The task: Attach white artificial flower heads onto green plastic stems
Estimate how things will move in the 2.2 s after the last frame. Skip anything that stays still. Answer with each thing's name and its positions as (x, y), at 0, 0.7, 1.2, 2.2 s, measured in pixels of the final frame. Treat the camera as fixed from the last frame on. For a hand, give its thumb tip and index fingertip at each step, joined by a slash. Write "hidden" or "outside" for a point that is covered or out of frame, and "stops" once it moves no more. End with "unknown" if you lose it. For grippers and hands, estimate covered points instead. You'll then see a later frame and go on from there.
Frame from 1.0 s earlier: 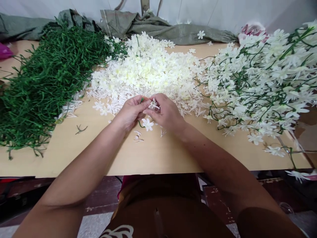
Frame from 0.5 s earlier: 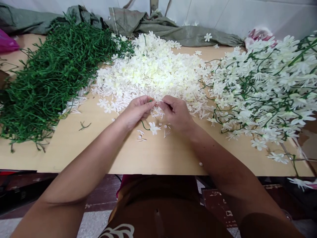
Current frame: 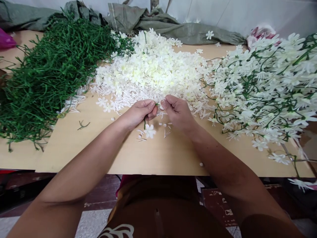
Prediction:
left hand: (161, 102)/(153, 115) (161, 109)/(150, 117) (163, 109)/(153, 117) (158, 106)/(155, 115)
right hand: (160, 100)/(171, 109) (158, 109)/(165, 116) (155, 110)/(167, 116) (157, 106)/(166, 114)

